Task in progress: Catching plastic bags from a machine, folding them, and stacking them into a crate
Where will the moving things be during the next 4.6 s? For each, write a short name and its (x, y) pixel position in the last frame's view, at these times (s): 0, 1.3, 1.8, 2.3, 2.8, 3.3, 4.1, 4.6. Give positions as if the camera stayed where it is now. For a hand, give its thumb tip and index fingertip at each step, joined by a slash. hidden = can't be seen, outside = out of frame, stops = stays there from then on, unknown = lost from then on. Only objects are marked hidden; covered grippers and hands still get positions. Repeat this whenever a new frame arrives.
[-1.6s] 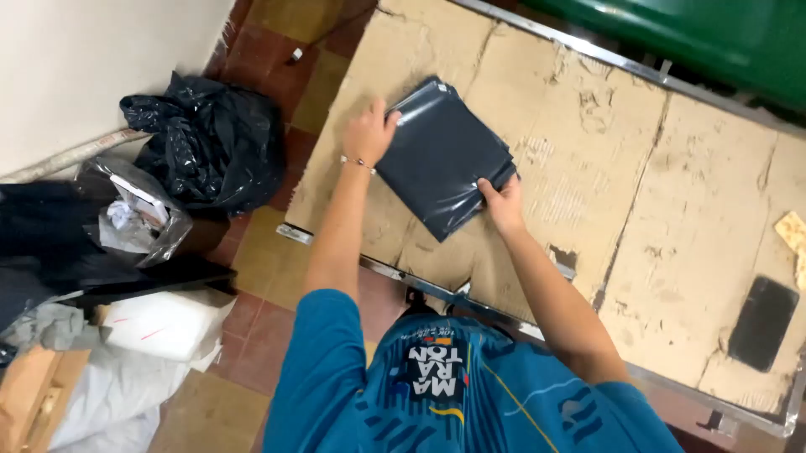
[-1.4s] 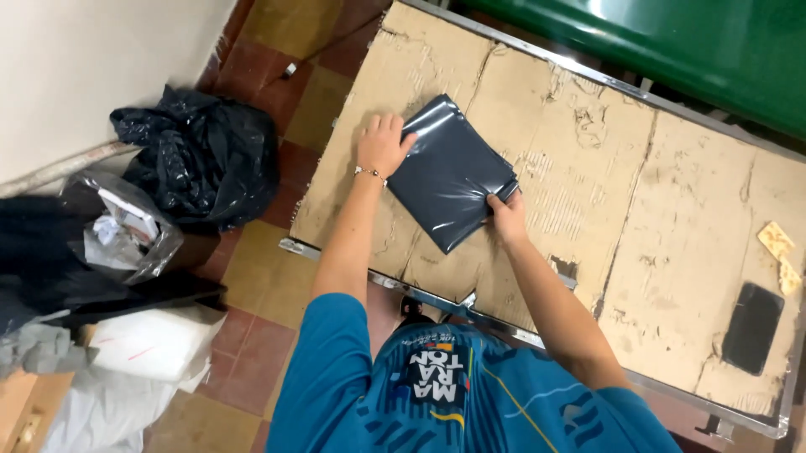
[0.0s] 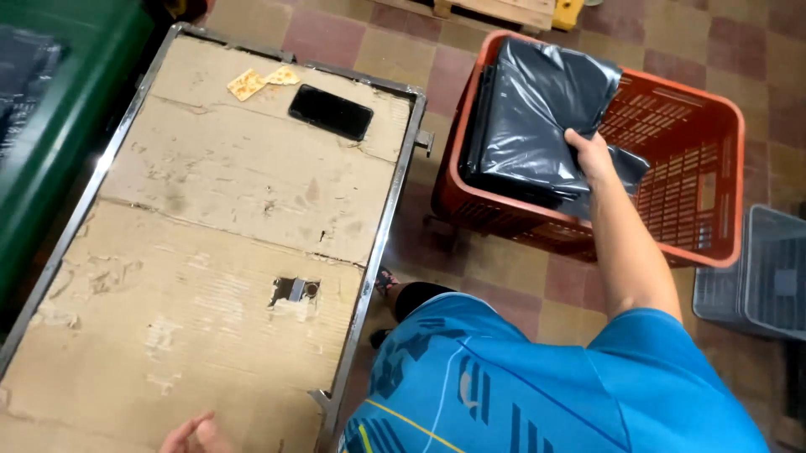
black plastic bag bundle: (544, 116) hidden hidden hidden hidden (508, 142) stops
black plastic bag bundle: hidden (90, 164) (51, 162) (56, 207) (235, 243) (245, 246) (329, 275) (194, 230)
left hand: (199, 422)/(188, 427) (135, 253)/(126, 272) (103, 253)/(107, 258) (204, 313)/(211, 298) (226, 380)/(249, 335) (263, 364)/(262, 371) outside/(344, 429) (97, 324)/(91, 321)
right hand: (565, 131)/(567, 124) (166, 101)/(177, 79) (145, 115)/(120, 91) (56, 125)/outside (345, 182)/(331, 167) (346, 191)/(352, 182) (459, 188)/(442, 190) (220, 108)/(210, 95)

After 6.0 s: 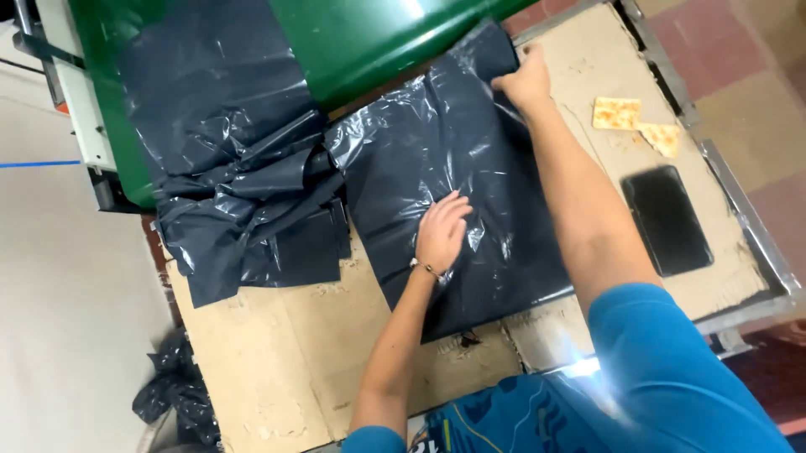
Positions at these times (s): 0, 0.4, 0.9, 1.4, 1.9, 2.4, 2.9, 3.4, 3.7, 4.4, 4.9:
black plastic bag bundle: (453, 195) (482, 242) (481, 243) (518, 263) (553, 262) (541, 242) stops
black plastic bag bundle: (233, 151) (233, 151) (233, 151) (233, 151) (233, 151) (244, 171) (238, 215) (321, 294) (319, 298) (303, 279) (312, 269)
left hand: (462, 218)/(471, 210) (339, 217)/(389, 207) (434, 348)/(419, 319) (486, 271)/(491, 291) (485, 269)/(473, 266) (384, 357)/(372, 349) (381, 306)/(374, 293) (240, 430)/(276, 398) (288, 391)/(270, 376) (367, 430)/(355, 410) (265, 388)/(261, 395)
right hand: (491, 84)/(525, 50) (583, 239)/(587, 237) (569, 282)/(567, 265) (543, 345)/(545, 357) (494, 240)/(509, 217) (320, 224)/(332, 194) (266, 259)/(272, 256) (450, 351)/(464, 323) (403, 345)/(408, 318) (407, 347)/(425, 326) (415, 346)/(417, 314)

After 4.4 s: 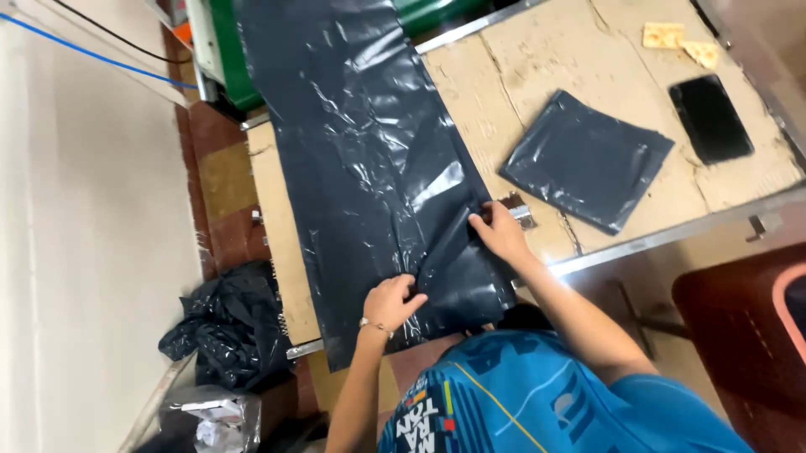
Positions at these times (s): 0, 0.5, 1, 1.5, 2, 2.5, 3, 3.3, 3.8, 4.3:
black plastic bag bundle: (375, 164) (374, 171) (377, 171) (374, 157) (365, 122) (369, 97) (361, 92) (364, 92) (359, 87) (365, 96)
left hand: (423, 298)/(412, 284) (323, 273)/(318, 280) (349, 315)/(348, 326) (362, 260)/(332, 255) (362, 97)/(358, 79) outside outside outside outside outside
right hand: (469, 215)/(483, 207) (471, 229)/(473, 205) (494, 268)/(485, 258) (474, 248)/(489, 238) (428, 82)/(427, 77) (437, 79)/(437, 85) (435, 79)/(436, 82) (433, 75)/(436, 80) (438, 62)/(438, 69) (439, 59)/(438, 67)

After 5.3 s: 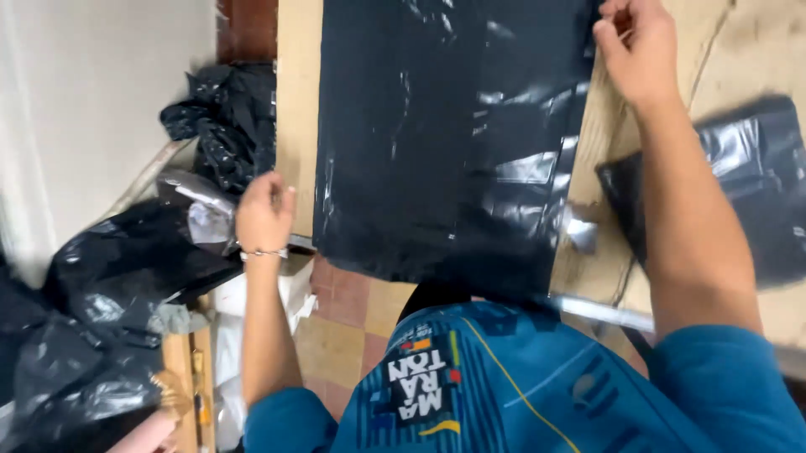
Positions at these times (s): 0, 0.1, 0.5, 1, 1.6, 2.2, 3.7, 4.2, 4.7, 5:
black plastic bag bundle: (447, 101) (441, 122) (433, 129) (434, 104) (428, 112) (429, 113) (455, 130) (448, 150) (434, 154) (426, 173)
left hand: (292, 189)/(281, 184) (311, 209)/(296, 205) (329, 209)/(323, 210) (331, 210)/(323, 212) (461, 303)/(463, 268) (446, 274)/(456, 262) (421, 241)/(420, 234) (379, 215)/(382, 213) (426, 268)/(446, 253) (420, 283)/(445, 280)
right hand: (601, 19)/(604, 12) (586, 82)/(602, 81) (522, 232)/(563, 224) (529, 214)/(542, 214) (504, 240)/(530, 226) (518, 265)/(526, 262) (526, 268)/(565, 265) (548, 257)/(563, 249) (499, 251)/(496, 249) (484, 259)/(502, 253)

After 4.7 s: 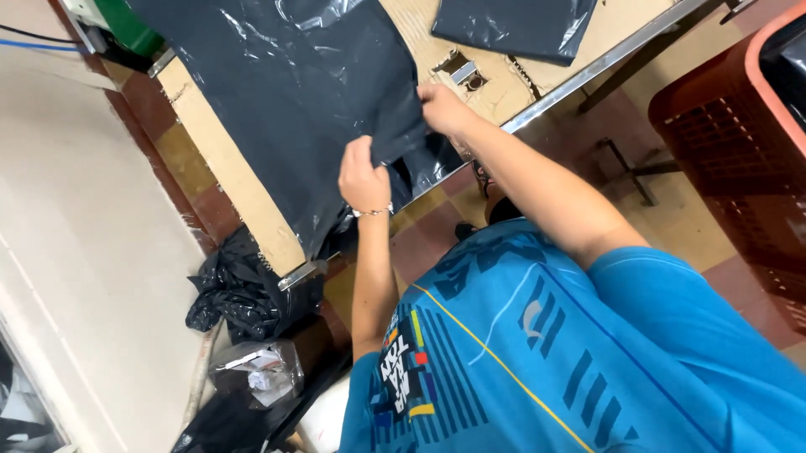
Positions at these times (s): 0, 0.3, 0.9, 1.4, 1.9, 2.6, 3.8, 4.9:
black plastic bag bundle: (302, 82) (301, 90) (315, 104) (339, 105) (320, 93) (293, 89) (336, 183) (314, 64)
left hand: (372, 168)/(368, 138) (376, 180)/(382, 154) (372, 147)/(348, 136) (300, 199)/(302, 202) (288, 209)/(288, 207) (275, 217)/(274, 218) (257, 384)/(256, 368) (229, 93)/(206, 99)
right hand: (411, 117)/(402, 112) (377, 100)/(406, 108) (395, 83)/(401, 91) (437, 126)/(450, 121) (442, 131)/(454, 114) (387, 151)/(400, 137) (577, 151)/(557, 141) outside

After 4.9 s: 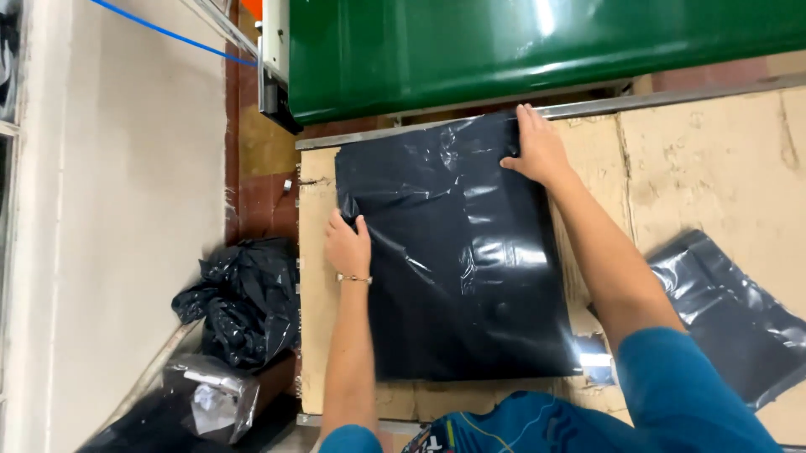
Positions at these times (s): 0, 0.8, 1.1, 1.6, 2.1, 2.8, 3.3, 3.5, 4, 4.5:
black plastic bag bundle: (456, 249) (455, 305) (446, 315) (461, 336) (504, 334) (598, 414) outside outside outside (722, 335)
left hand: (361, 219)/(337, 213) (331, 251)/(355, 253) (358, 289)/(331, 271) (404, 428)/(398, 419) (446, 310)/(437, 311) (538, 442)/(527, 434) (659, 313)/(632, 292) (648, 299)/(640, 298) (652, 283)/(639, 274) (632, 286)/(627, 283)
right hand: (503, 164)/(520, 107) (546, 342)/(535, 343) (555, 367)/(538, 346) (421, 404)/(411, 388) (550, 377)/(535, 372) (583, 426)/(602, 386) outside outside outside (783, 380)/(786, 374)

